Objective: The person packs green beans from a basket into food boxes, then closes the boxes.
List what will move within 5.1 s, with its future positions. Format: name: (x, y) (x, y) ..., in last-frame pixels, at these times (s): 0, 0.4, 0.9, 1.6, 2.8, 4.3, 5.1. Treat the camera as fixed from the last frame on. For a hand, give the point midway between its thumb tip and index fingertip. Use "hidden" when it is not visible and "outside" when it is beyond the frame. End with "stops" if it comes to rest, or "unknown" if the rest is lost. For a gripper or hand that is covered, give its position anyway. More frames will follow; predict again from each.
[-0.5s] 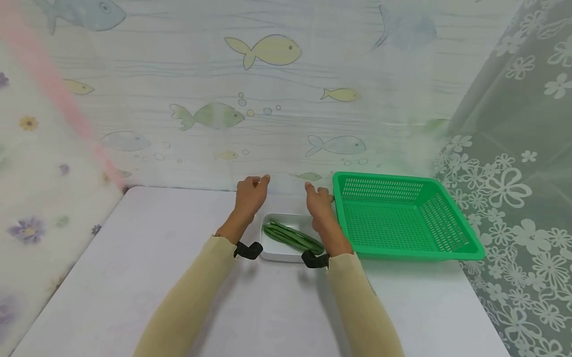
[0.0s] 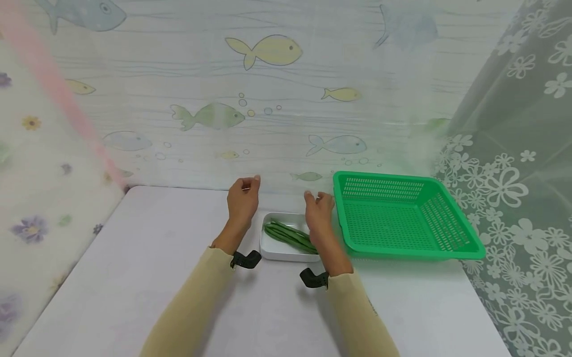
translucent plastic box lid: (282, 193) (284, 205) (286, 212) (285, 215) (292, 234) (297, 238) (299, 244)
left hand: (255, 179) (252, 194) (251, 201) (249, 210) (254, 226) (263, 233) (263, 238)
right hand: (312, 192) (315, 203) (320, 207) (318, 218) (317, 235) (322, 244) (325, 249)

